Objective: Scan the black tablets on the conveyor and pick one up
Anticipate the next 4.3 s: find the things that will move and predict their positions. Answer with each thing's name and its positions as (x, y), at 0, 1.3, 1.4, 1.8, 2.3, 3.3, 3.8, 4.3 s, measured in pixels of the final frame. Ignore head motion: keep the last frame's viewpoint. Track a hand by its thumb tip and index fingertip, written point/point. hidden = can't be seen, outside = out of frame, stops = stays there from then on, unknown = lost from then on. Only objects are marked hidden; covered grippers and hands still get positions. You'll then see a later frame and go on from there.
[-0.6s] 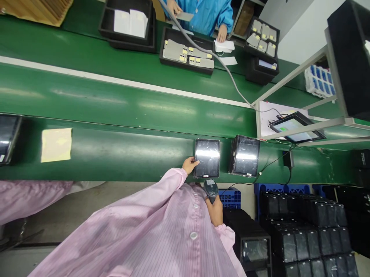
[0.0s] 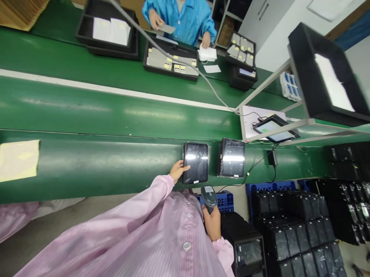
handheld barcode scanner: (209, 198) (198, 192) (198, 192) (200, 193) (216, 199) (202, 190) (203, 191) (252, 176)
left hand: (192, 166)/(188, 163) (187, 168)/(186, 168) (188, 167)/(185, 167) (190, 167)/(184, 165) (192, 162)/(188, 158) (182, 169)/(181, 168) (186, 169)/(185, 168) (193, 170)/(187, 168)
right hand: (204, 204)/(205, 201) (196, 200)/(197, 196) (196, 200)/(197, 195) (198, 201)/(199, 197) (212, 206)/(211, 202) (199, 199)/(201, 195) (200, 200)/(202, 196) (250, 181)/(251, 180)

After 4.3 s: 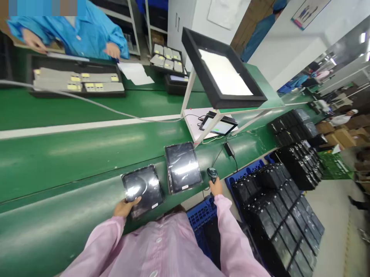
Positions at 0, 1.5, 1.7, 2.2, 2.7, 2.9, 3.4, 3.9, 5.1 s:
handheld barcode scanner: (213, 175) (209, 163) stops
black tablet in plastic wrap: (143, 191) (174, 173) (152, 184) hidden hidden hidden hidden hidden hidden
stack of black tablets: (183, 167) (188, 170) (174, 176) (160, 184) (156, 185) (155, 184) stops
left hand: (143, 199)/(136, 200) (168, 171)/(165, 172) (148, 182)/(149, 185) (129, 191)/(130, 189) (149, 191)/(119, 187) (152, 189)/(123, 185) (150, 192)/(120, 187) (147, 189)/(121, 184) (145, 187)/(115, 184)
right hand: (212, 182)/(213, 179) (193, 156)/(192, 163) (184, 158)/(187, 161) (168, 165)/(178, 165) (163, 170)/(173, 164) (156, 177)/(172, 159) (155, 181)/(169, 160) (150, 183)/(165, 162) (154, 180)/(168, 161)

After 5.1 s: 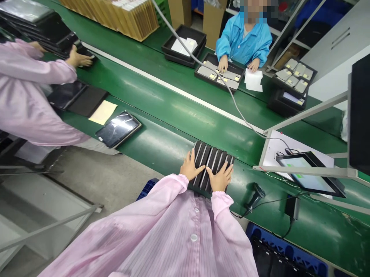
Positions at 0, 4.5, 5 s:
stack of black tablets: (210, 168) (245, 196) (243, 191)
left hand: (204, 166)/(193, 149) (219, 178)/(221, 177) (218, 182)/(222, 178)
right hand: (211, 167)/(228, 163) (278, 201)/(278, 196) unknown

